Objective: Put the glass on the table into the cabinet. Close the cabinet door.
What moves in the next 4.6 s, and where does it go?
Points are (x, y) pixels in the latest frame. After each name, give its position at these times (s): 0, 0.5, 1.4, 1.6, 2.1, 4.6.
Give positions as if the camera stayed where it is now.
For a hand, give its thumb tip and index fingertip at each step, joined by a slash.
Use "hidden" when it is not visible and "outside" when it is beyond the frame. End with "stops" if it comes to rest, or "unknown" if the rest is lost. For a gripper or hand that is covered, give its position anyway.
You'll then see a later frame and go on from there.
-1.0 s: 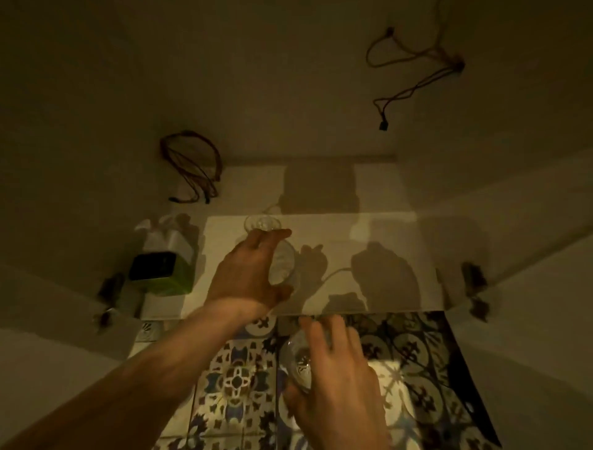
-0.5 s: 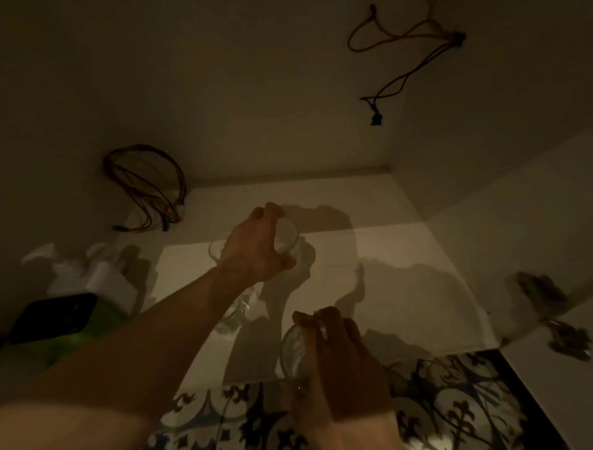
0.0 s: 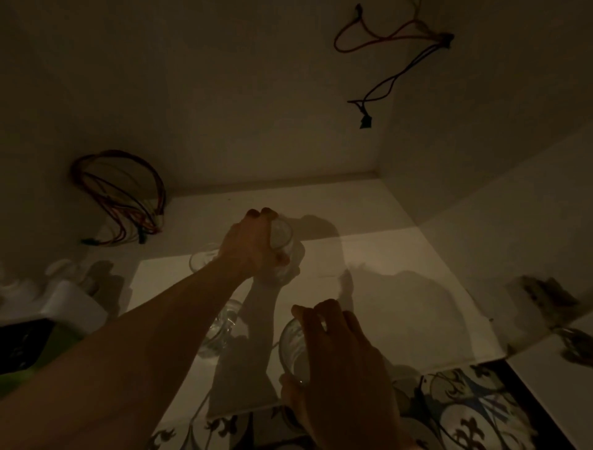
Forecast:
clear drinking glass: (298, 353) (279, 324) (254, 310) (259, 311) (262, 307) (262, 307)
left hand: (290, 258)/(274, 217) (291, 241)/(261, 194) (221, 244)/(213, 222) (225, 244)/(215, 222) (253, 270)/(238, 235) unknown
right hand: (270, 377)/(285, 302) (265, 344)/(284, 275) (250, 321)/(264, 265) (254, 321)/(263, 265) (268, 328)/(284, 267) unknown

